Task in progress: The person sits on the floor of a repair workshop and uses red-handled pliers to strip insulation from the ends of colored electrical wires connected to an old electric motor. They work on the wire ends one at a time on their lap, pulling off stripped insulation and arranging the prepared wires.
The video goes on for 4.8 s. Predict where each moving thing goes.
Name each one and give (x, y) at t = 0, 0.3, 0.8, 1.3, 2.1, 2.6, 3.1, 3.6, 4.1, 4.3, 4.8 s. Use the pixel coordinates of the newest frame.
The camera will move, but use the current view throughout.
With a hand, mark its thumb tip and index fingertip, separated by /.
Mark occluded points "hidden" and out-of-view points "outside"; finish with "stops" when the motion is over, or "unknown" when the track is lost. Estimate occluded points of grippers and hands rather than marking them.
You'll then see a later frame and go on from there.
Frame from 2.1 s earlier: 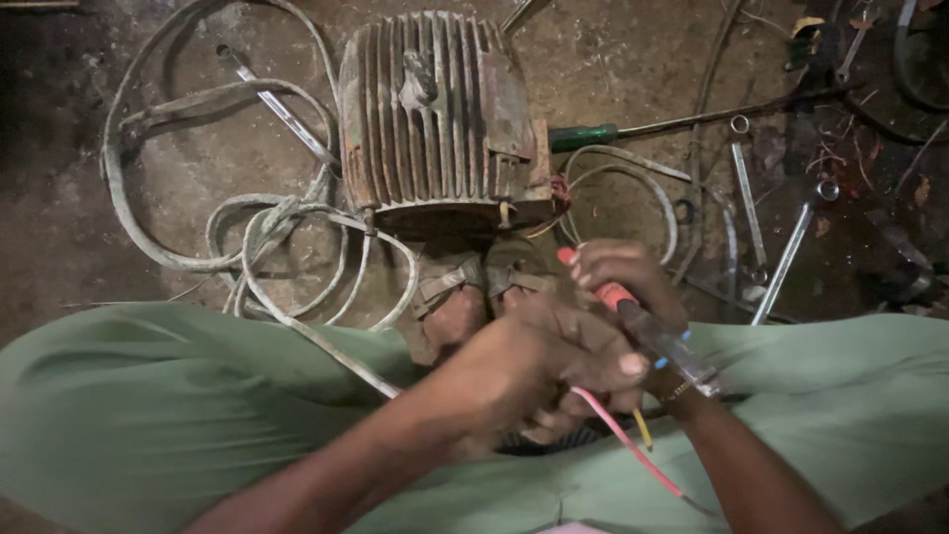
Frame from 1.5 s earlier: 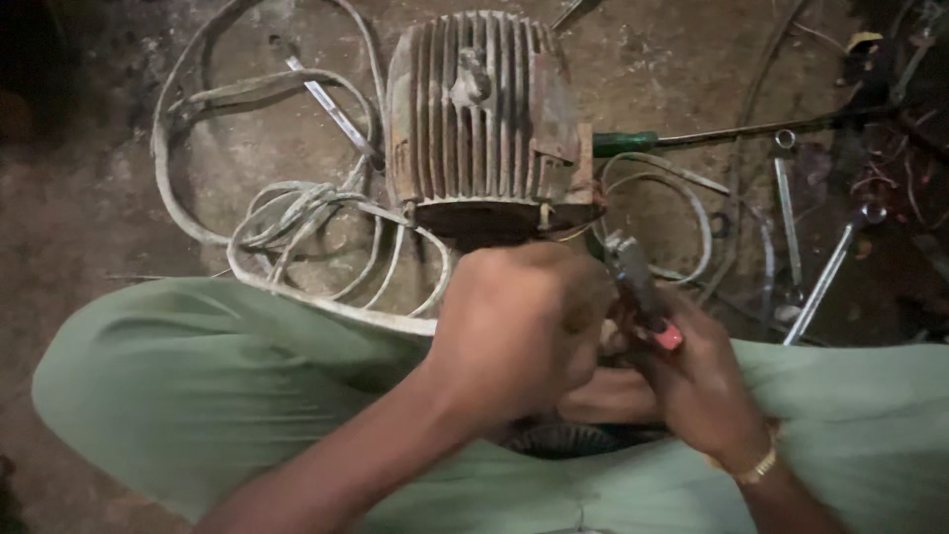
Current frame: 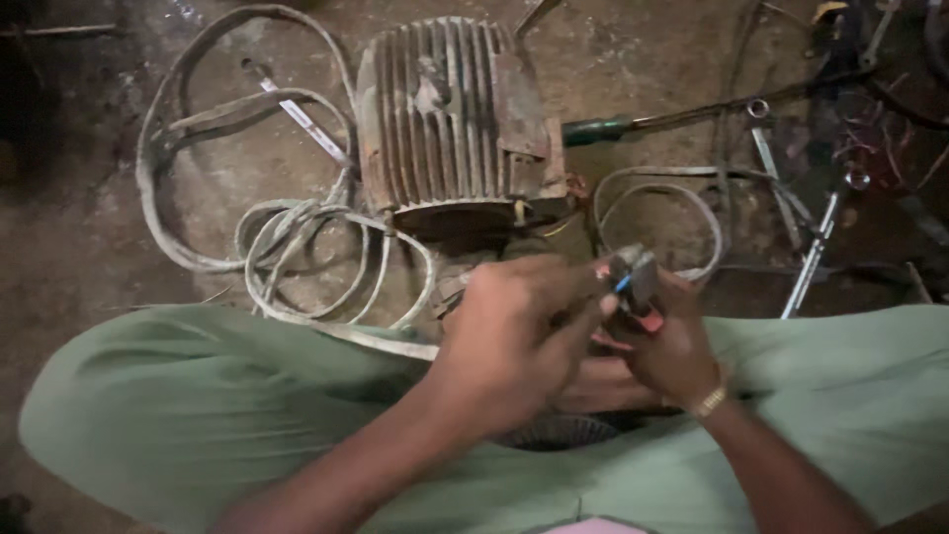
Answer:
red-handled pliers: (638, 294) (614, 291) (579, 286) (620, 318) (618, 304) (581, 298) (595, 297) (620, 327) (629, 326) (633, 321) (651, 308)
white cable with colored wire ends: (397, 346) (393, 323) (398, 338) (399, 362) (387, 352) (389, 339) (399, 353) (389, 368) (389, 366) (392, 365) (402, 360)
left hand: (599, 310)/(608, 281) (561, 331)/(546, 313) (548, 309)/(547, 265) (624, 345)/(612, 372) (570, 335)/(563, 332) (539, 325)/(531, 295) (584, 323)/(588, 306) (635, 376)/(628, 398) (635, 368)/(631, 397) (637, 361)/(641, 381) (613, 327)/(611, 322)
right hand: (599, 300)/(598, 274) (606, 327)/(597, 316) (571, 332)/(569, 321) (567, 333)/(563, 299) (593, 338)/(586, 320) (572, 334)/(575, 312) (559, 310)/(563, 278) (576, 341)/(577, 300) (576, 331)/(574, 306) (582, 315)/(576, 307) (619, 329)/(612, 292)

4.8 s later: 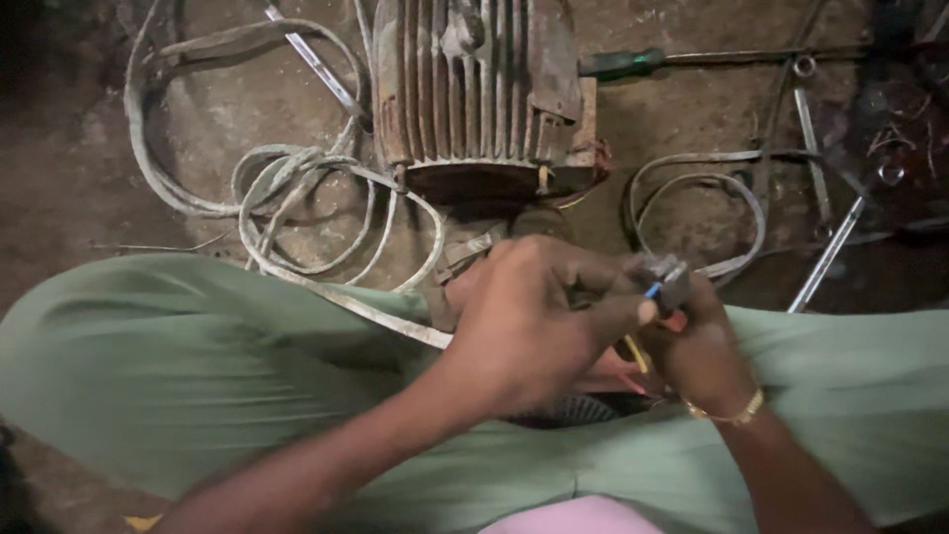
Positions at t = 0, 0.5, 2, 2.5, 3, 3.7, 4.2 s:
red-handled pliers: (669, 294) (674, 293) (660, 293) (636, 293) (600, 298) (612, 296) (627, 303)
left hand: (640, 313)/(636, 306) (646, 296)/(639, 301) (616, 343)/(599, 331) (623, 339)/(583, 317) (576, 338)/(569, 281) (588, 349)/(592, 288) (633, 359)/(613, 381)
right hand: (632, 312)/(629, 273) (636, 325)/(626, 318) (633, 321)/(633, 302) (621, 322)/(610, 281) (585, 324)/(586, 293) (580, 311)/(584, 283) (591, 312)/(592, 261)

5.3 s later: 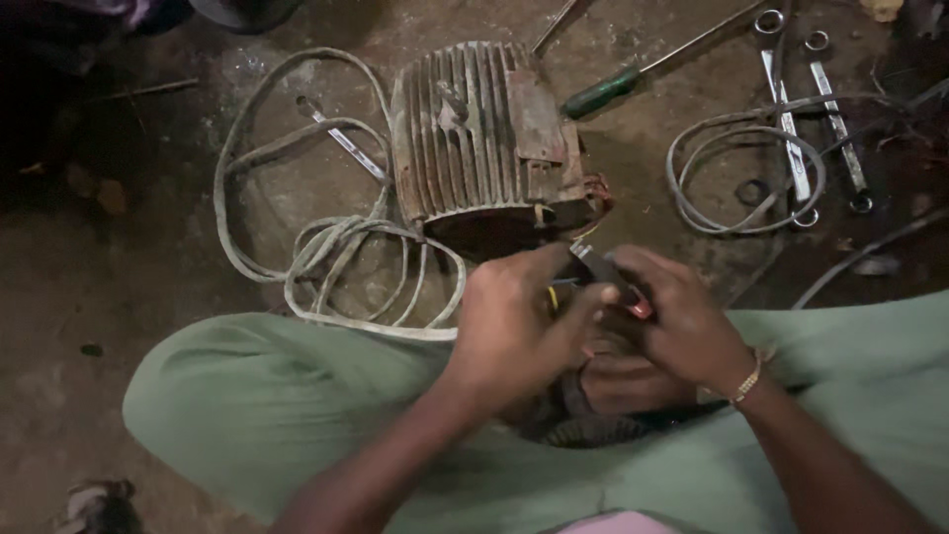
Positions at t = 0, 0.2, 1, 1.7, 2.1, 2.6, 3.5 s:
red-handled pliers: (611, 279) (618, 282) (596, 249) (618, 249) (633, 246) (627, 269) (617, 270)
white cable with colored wire ends: (408, 332) (408, 328) (409, 304) (423, 335) (417, 330) (419, 334) (435, 339)
left hand: (610, 295)/(577, 277) (600, 301)/(567, 294) (568, 239)/(556, 252) (594, 278)/(583, 249) (582, 272)/(583, 256) (570, 265)/(574, 251) (587, 283)/(575, 278)
right hand: (605, 312)/(606, 259) (605, 315)/(611, 275) (582, 287)/(602, 271) (633, 290)/(623, 281) (627, 290)/(637, 286) (631, 314)/(634, 292) (652, 315)/(635, 293)

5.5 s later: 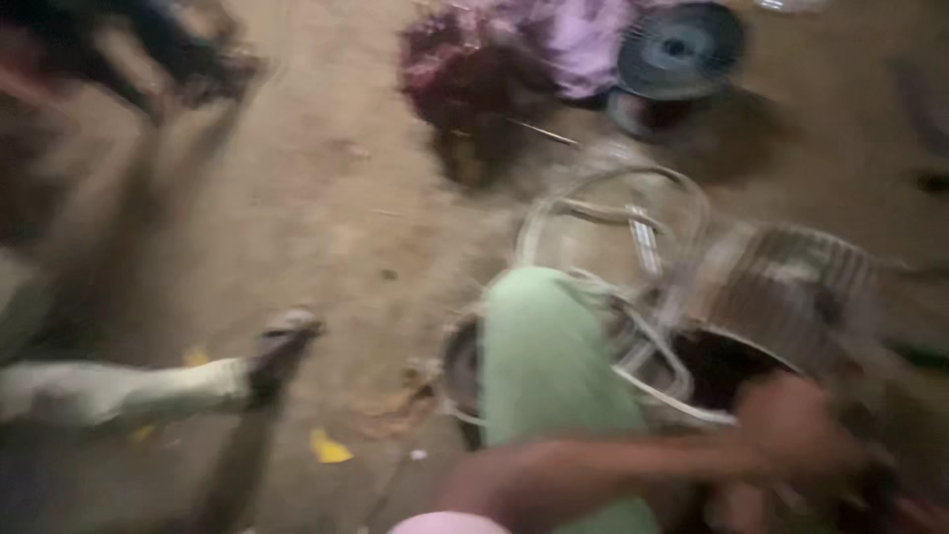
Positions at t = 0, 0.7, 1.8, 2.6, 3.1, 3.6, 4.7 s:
red-handled pliers: hidden (882, 465) (902, 521) (897, 505) (886, 501) (891, 484) (926, 489)
white cable with colored wire ends: (690, 411) (678, 394) (673, 373) (653, 389) (649, 393) (641, 394) (623, 381)
left hand: (903, 445)/(868, 435) (883, 430)/(865, 415) (885, 486)/(862, 437) (865, 476)/(840, 436) (858, 473)/(834, 437) (850, 436)/(854, 436) (896, 453)/(890, 479)

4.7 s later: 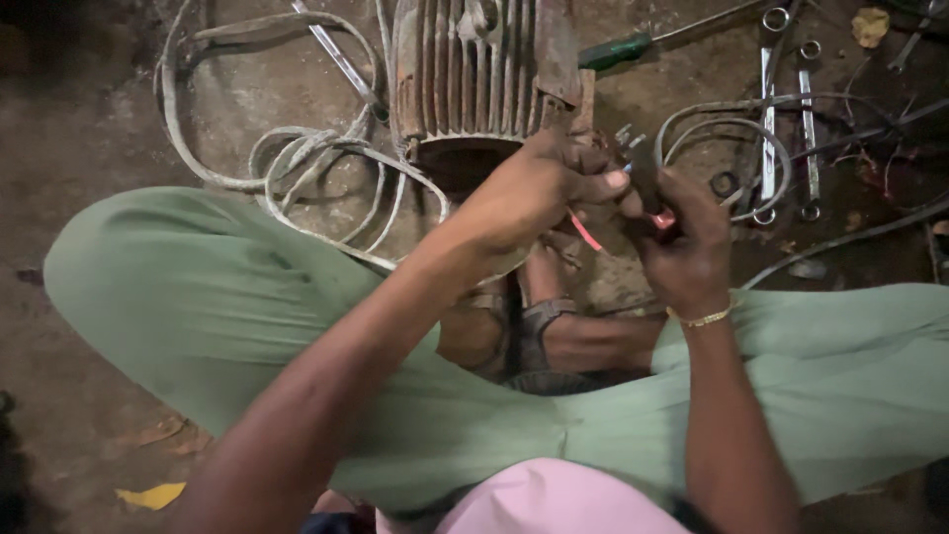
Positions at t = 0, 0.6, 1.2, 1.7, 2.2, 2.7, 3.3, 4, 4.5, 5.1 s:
red-handled pliers: (648, 193) (659, 187) (661, 196) (638, 196) (616, 211) (612, 201) (618, 209) (610, 201) (601, 202) (601, 202)
white cable with colored wire ends: (371, 258) (381, 259) (425, 255) (433, 245) (424, 241) (411, 244) (397, 249) (394, 231) (415, 238) (398, 244)
left hand: (621, 181)/(623, 207) (635, 184)/(622, 207) (622, 181)/(615, 161) (597, 198)/(597, 195) (584, 201)/(589, 168) (606, 199)/(588, 171) (590, 190)/(602, 163) (607, 193)/(613, 172) (591, 184)/(594, 170) (600, 182)/(581, 163)
right hand: (613, 212)/(646, 160) (623, 212)/(635, 172) (624, 229)/(645, 186) (631, 248)/(636, 205) (608, 259)/(625, 255) (611, 245)/(625, 225) (612, 177)/(587, 169) (574, 177)/(554, 172) (590, 248)/(591, 212) (595, 252)/(603, 221)

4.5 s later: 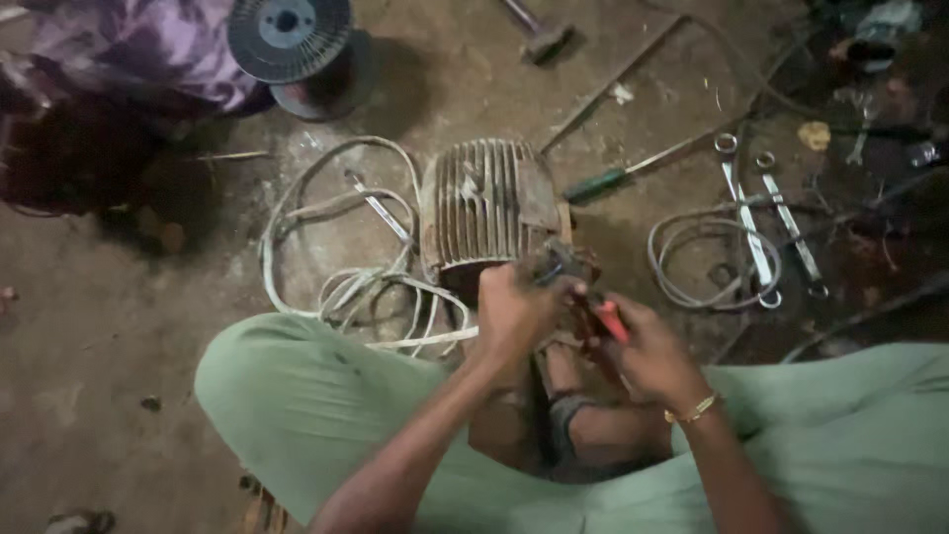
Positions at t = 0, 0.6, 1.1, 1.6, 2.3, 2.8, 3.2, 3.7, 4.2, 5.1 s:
red-handled pliers: (593, 300) (594, 299) (607, 296) (611, 308) (652, 291) (660, 280) (652, 282) (629, 289) (630, 303) (640, 313)
white cable with colored wire ends: (437, 340) (426, 347) (408, 345) (436, 336) (442, 356) (432, 344) (406, 346) (397, 354) (383, 345) (372, 347)
left hand: (571, 284)/(573, 274) (579, 283)/(565, 270) (567, 265)/(578, 272) (603, 301)/(581, 283) (555, 269)/(543, 266) (572, 283)/(566, 287) (539, 286)/(526, 281) (540, 314)/(531, 309) (534, 291)/(532, 310) (538, 313)/(531, 345)
right hand: (591, 339)/(586, 308) (596, 343)/(599, 315) (607, 332)/(611, 300) (627, 364)/(617, 316) (631, 320)/(642, 288) (646, 328)/(650, 287) (642, 326)/(634, 286) (604, 328)/(617, 293) (646, 330)/(633, 279) (682, 296)/(644, 288)

